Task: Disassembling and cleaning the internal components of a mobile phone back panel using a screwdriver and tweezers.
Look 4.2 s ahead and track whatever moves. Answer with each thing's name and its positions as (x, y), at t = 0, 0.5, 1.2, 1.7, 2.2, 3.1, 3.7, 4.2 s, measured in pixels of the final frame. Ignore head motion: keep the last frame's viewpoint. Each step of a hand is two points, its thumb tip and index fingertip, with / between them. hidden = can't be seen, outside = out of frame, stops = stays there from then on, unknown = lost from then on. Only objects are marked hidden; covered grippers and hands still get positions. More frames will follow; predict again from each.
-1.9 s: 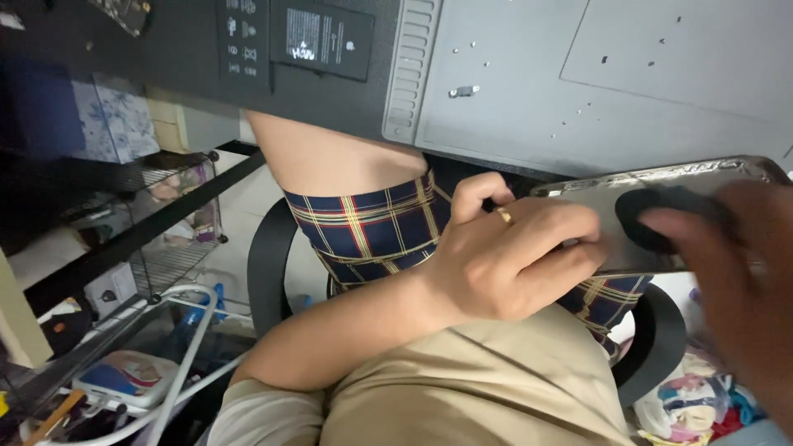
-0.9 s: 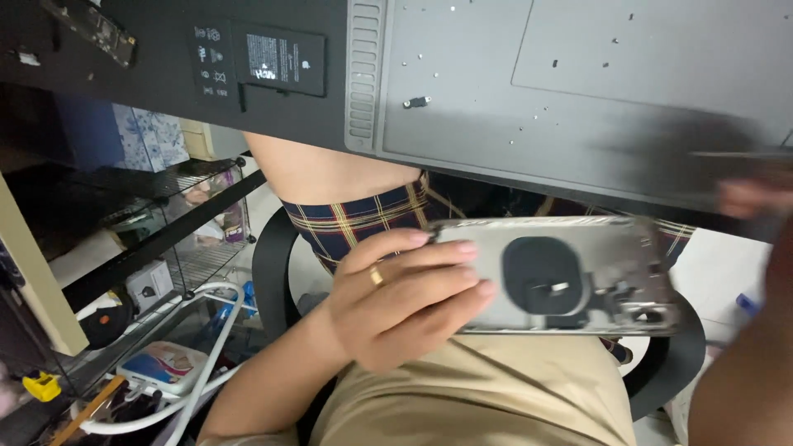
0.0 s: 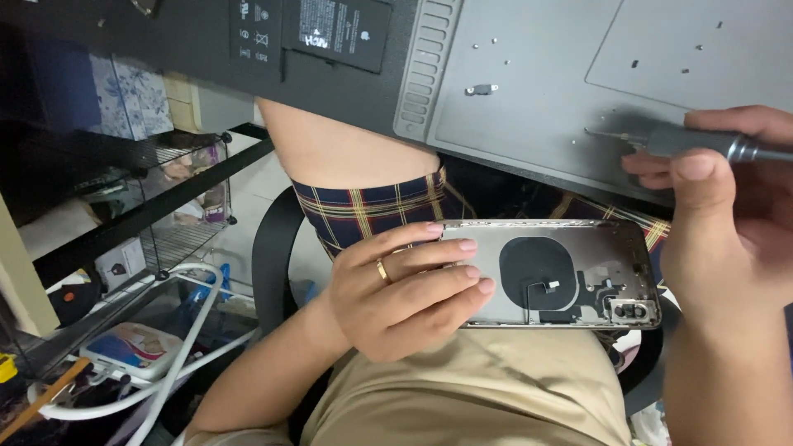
phone back housing with black coil: (543, 274) (544, 278) (566, 287) (576, 291) (698, 255) (688, 248) (678, 246) (676, 246)
gray precision screwdriver: (700, 144) (710, 152) (762, 140) (760, 142) (788, 303) (675, 273) (670, 259) (667, 255)
left hand: (487, 286)/(484, 288) (490, 290)/(483, 293) (515, 297)/(505, 300) (525, 300)/(510, 304) (623, 259)/(612, 265) (591, 201)/(597, 208) (589, 203)/(596, 204) (584, 204)/(591, 206)
right hand: (692, 144)/(687, 128) (722, 148)/(713, 131) outside/(780, 128) outside/(719, 172) (719, 368)/(721, 343) (671, 285)/(698, 270) (668, 273)/(700, 257) (661, 272)/(696, 256)

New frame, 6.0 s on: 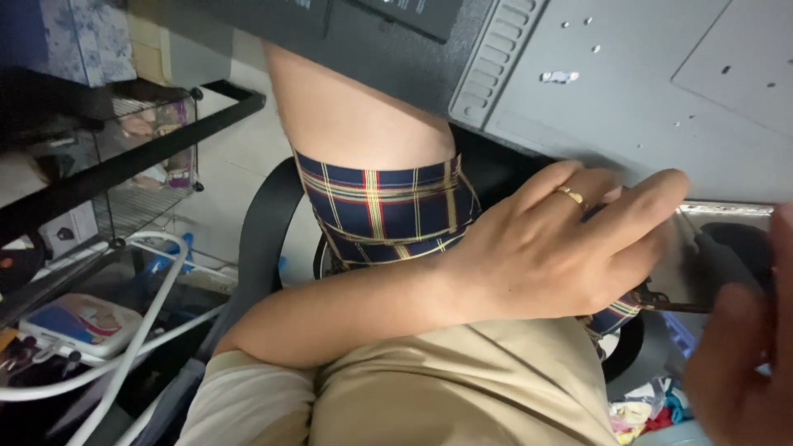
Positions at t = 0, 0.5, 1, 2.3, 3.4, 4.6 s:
phone back housing with black coil: (743, 259) (755, 263) (760, 263) (755, 260) (766, 310) (615, 348)
gray precision screwdriver: hidden (724, 261) (724, 262) (730, 255) hidden (779, 199)
left hand: (640, 219)/(633, 233) (652, 216)/(651, 226) (651, 218)/(655, 223) (645, 219)/(655, 223) (633, 259)/(641, 260) (541, 285)/(531, 293)

